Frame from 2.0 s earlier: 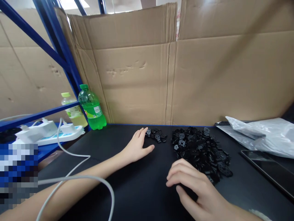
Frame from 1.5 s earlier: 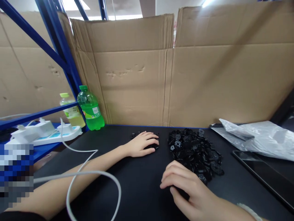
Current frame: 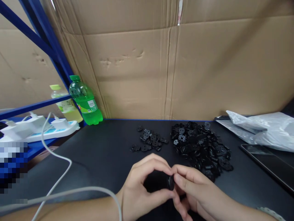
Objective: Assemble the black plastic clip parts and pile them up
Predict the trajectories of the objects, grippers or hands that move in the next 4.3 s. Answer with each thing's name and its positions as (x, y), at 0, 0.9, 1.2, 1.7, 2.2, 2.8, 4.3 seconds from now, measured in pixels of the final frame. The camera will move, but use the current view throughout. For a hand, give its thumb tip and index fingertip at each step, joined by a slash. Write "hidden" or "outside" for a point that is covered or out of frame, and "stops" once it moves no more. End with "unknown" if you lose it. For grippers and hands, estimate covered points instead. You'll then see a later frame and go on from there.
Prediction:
black round plastic clip: (170, 182) (171, 188) (177, 182) hidden hidden hidden hidden
left hand: (176, 197)/(174, 177) (176, 196)/(185, 183) (171, 191)/(173, 186) (156, 178)/(159, 188) (156, 187)/(164, 204) (164, 191)/(170, 201) (173, 199)/(185, 190)
right hand: (171, 172)/(170, 185) (173, 180)/(169, 202) (175, 172)/(172, 200) (181, 182)/(180, 193) (211, 126)/(206, 124) (218, 126)/(217, 124) (170, 187)/(159, 192)

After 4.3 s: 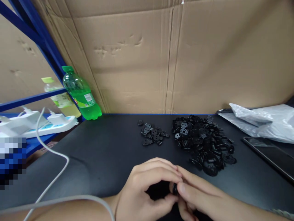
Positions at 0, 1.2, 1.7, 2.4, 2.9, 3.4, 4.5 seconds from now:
black round plastic clip: (175, 189) (180, 191) (181, 180) hidden hidden hidden hidden
black round plastic clip: hidden hidden hidden hidden hidden (164, 169) (171, 183)
left hand: (175, 193)/(189, 184) (173, 203)/(176, 195) (168, 188)/(166, 186) (162, 182)/(175, 169) (163, 187)/(170, 162) (167, 175)/(169, 169) (174, 187)/(183, 179)
right hand: (173, 181)/(161, 185) (180, 201)/(178, 206) (180, 185)/(160, 183) (211, 124)/(199, 118) (189, 169)/(175, 169) (178, 180)/(164, 170) (167, 184)/(159, 186)

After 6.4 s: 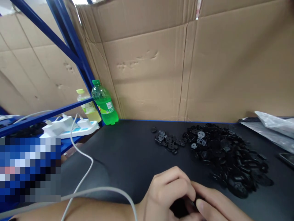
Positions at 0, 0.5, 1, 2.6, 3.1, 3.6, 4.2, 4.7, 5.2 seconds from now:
black round plastic clip: (193, 203) (203, 187) (218, 145) hidden hidden hidden hidden hidden hidden
black round plastic clip: hidden hidden hidden (188, 190) (195, 196) (195, 200) (198, 212) (204, 220) outside
left hand: (204, 210)/(190, 215) (183, 189)/(176, 200) (194, 207)/(204, 212) (195, 199)/(197, 189) (205, 217)/(200, 193) (198, 210)/(205, 199) outside/(204, 215) outside outside

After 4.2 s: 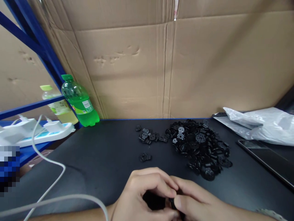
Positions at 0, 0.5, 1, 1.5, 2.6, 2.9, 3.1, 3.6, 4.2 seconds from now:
black round plastic clip: (173, 203) (177, 210) (178, 210) (174, 205) hidden hidden hidden hidden hidden
left hand: (178, 215)/(177, 205) (181, 220)/(184, 213) outside/(192, 211) (174, 216)/(186, 204) (167, 199)/(176, 208) (167, 192)/(183, 204) (162, 172)/(175, 154) (153, 157)/(159, 143) (150, 154)/(157, 150)
right hand: (168, 208)/(167, 205) (180, 213)/(175, 209) (185, 220)/outside outside/(170, 209) (171, 196)/(166, 203) (179, 191)/(170, 203) (200, 139)/(185, 134) (205, 120)/(198, 118) (190, 163)/(180, 160)

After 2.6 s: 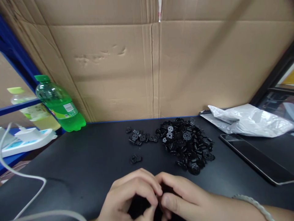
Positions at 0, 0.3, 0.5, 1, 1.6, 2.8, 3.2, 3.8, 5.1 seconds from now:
black round plastic clip: hidden hidden hidden hidden hidden (156, 183) (161, 183) (161, 186) (169, 169)
left hand: (154, 201)/(161, 210) (154, 195)/(166, 205) (151, 175)/(163, 155) (143, 160)/(150, 145) (140, 157)/(146, 152) (165, 195)/(164, 180) (167, 196)/(166, 178) (167, 194)/(171, 182) (145, 191)/(160, 200)
right hand: (157, 198)/(153, 205) (166, 191)/(158, 205) (186, 138)/(173, 135) (190, 120)/(184, 118) (176, 163)/(166, 162) unknown

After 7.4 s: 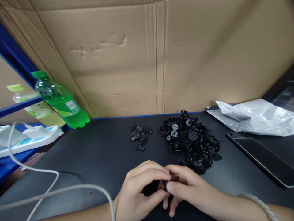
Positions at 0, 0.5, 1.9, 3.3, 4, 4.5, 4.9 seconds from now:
black round plastic clip: (165, 185) (165, 191) (177, 172) (191, 104) hidden hidden hidden
left hand: (168, 189)/(174, 182) (168, 198)/(176, 187) unknown
right hand: (162, 187)/(161, 187) (162, 195)/(163, 198) (187, 162)/(174, 163) (188, 105)/(185, 104) (196, 148)/(185, 144) (175, 191)/(167, 205) (177, 180)/(173, 188)

